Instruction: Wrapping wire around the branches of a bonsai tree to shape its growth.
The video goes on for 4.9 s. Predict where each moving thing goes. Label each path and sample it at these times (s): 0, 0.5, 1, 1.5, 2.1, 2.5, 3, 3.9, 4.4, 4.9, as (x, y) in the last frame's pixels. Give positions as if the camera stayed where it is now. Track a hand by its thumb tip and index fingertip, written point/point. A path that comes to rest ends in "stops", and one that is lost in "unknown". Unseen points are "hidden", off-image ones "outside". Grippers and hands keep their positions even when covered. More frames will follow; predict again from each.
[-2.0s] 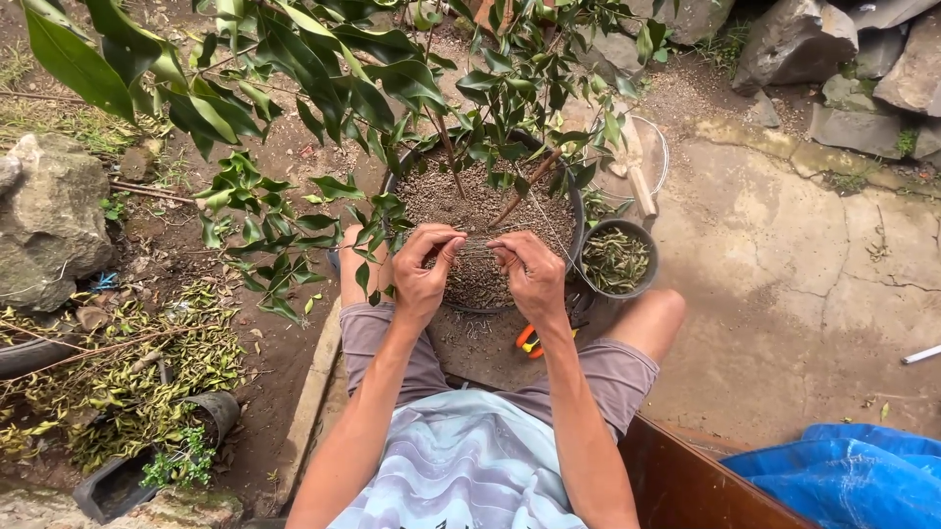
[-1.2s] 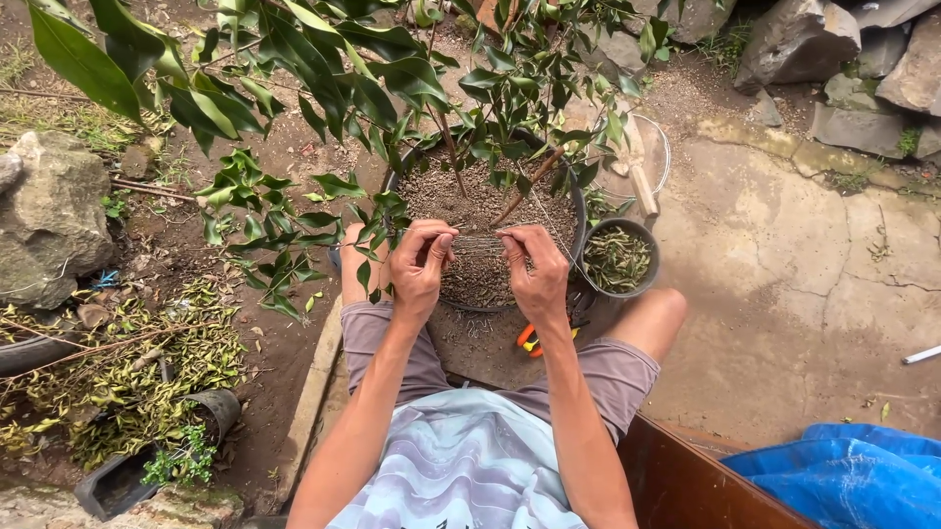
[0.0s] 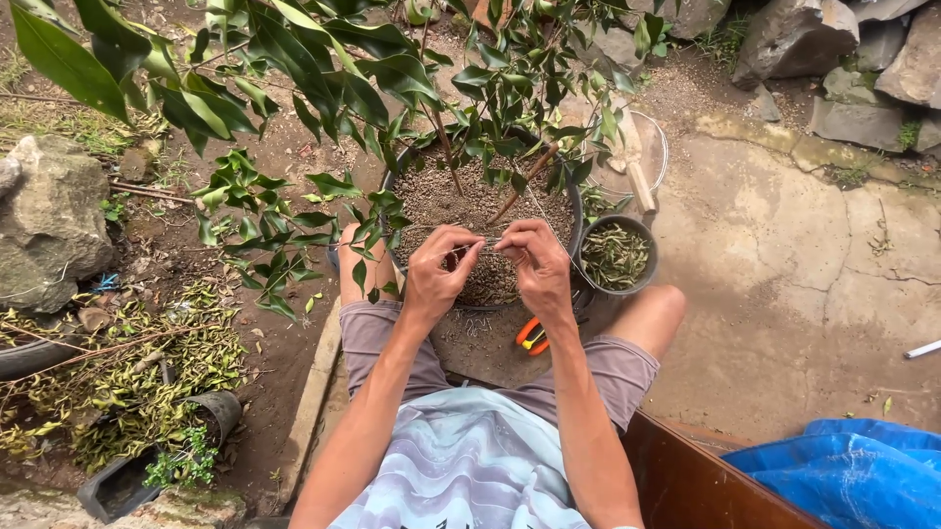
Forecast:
left hand: (478, 247)/(481, 244) (479, 246)/(481, 244) (480, 247)/(480, 243) (471, 243)/(472, 239) (474, 247)/(480, 246) (461, 237)/(469, 237) (458, 236)/(466, 240) (463, 237)/(466, 241) (452, 235)/(464, 238) (452, 233)/(459, 237)
right hand: (505, 243)/(496, 246) (491, 241)/(492, 233) (496, 242)/(487, 244) (488, 244)/(484, 238) (489, 250)/(482, 248) (492, 246)/(487, 242) (490, 249)/(482, 247) (484, 250)/(480, 241) stops

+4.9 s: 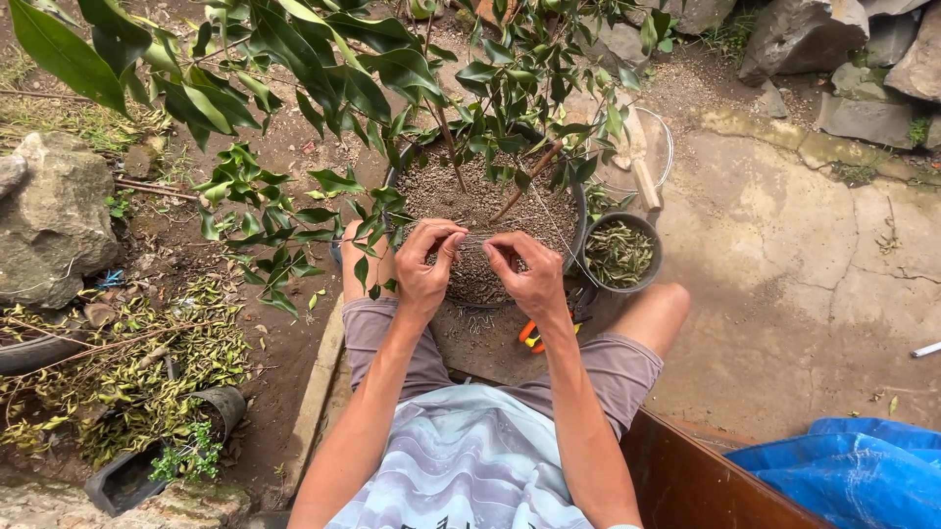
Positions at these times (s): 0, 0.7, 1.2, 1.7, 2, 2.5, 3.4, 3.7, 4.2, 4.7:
left hand: (455, 230)/(462, 234) (463, 237)/(471, 247) (476, 244)/(469, 236) (480, 245)/(475, 237) (478, 246)/(476, 242) (477, 244)/(474, 240) (462, 238)/(468, 235) (459, 234)/(463, 231) (461, 234)/(463, 229) (479, 244)/(481, 241)

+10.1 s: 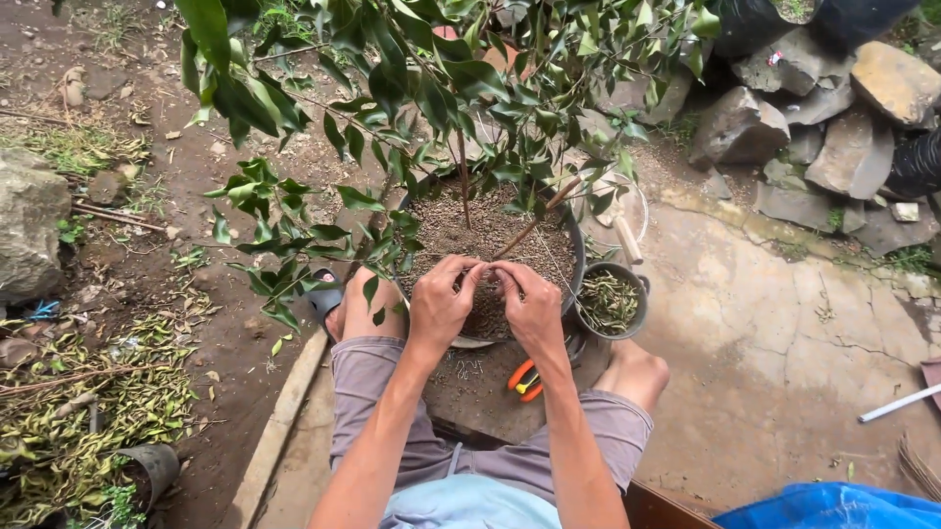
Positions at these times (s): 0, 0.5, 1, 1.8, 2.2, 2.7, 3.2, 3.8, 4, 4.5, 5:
left hand: (483, 270)/(483, 271) (483, 273)/(485, 283) (486, 268)/(490, 270) (491, 267)/(493, 279) (493, 259)/(493, 269) (487, 264)/(487, 271) (470, 252)/(477, 259) (466, 249)/(478, 259) (464, 251)/(476, 264) (459, 251)/(472, 262) (477, 255)/(482, 266)

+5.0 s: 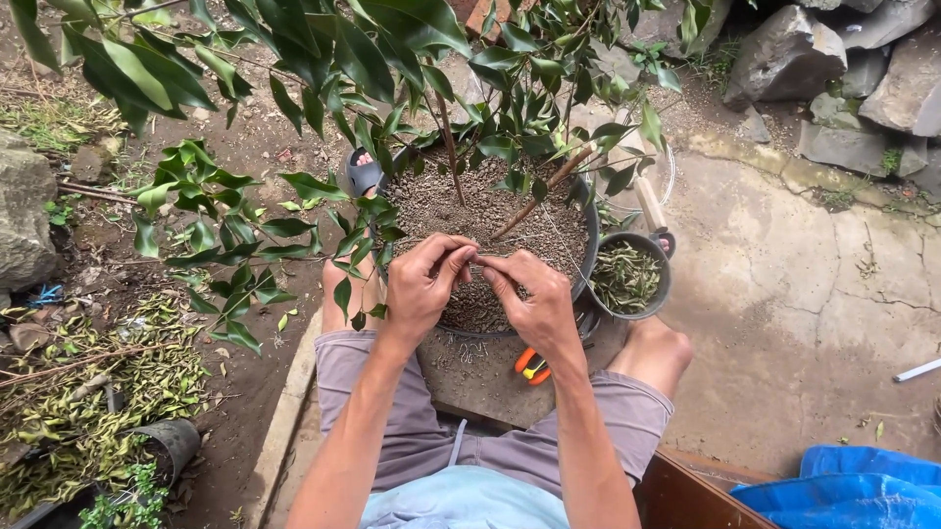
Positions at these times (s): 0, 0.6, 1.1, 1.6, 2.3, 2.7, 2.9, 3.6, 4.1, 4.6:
right hand: (486, 269)/(477, 261) (489, 277)/(479, 270) (495, 262)/(479, 247) (485, 274)/(479, 263) (486, 276)/(480, 260) (487, 276)/(481, 263) (487, 277)/(485, 272) (486, 277)/(482, 259) (489, 279)/(489, 277) (489, 275)/(483, 265)

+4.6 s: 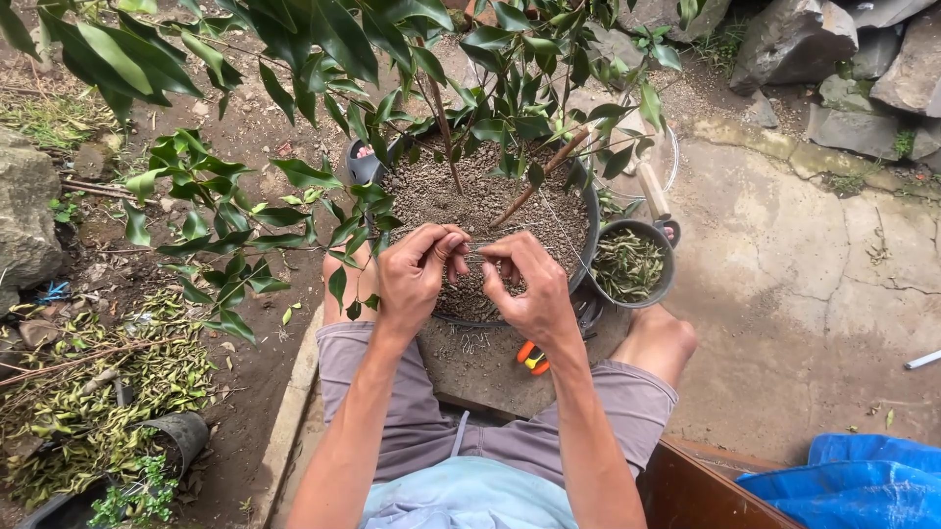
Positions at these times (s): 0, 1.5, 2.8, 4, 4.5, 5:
thin silver wire piece: (475, 248) (480, 248) (477, 252) (477, 255) (586, 284) hidden
left hand: (453, 233)/(468, 243) (475, 241)/(477, 253) (462, 237)/(467, 248) (441, 225)/(456, 244) (411, 287)/(426, 275) (453, 360)/(440, 344)
right hand: (486, 263)/(480, 254) (492, 255)/(487, 252) (489, 262)/(480, 256) (507, 272)/(500, 265) (619, 290)/(609, 287) (503, 313)/(505, 299)

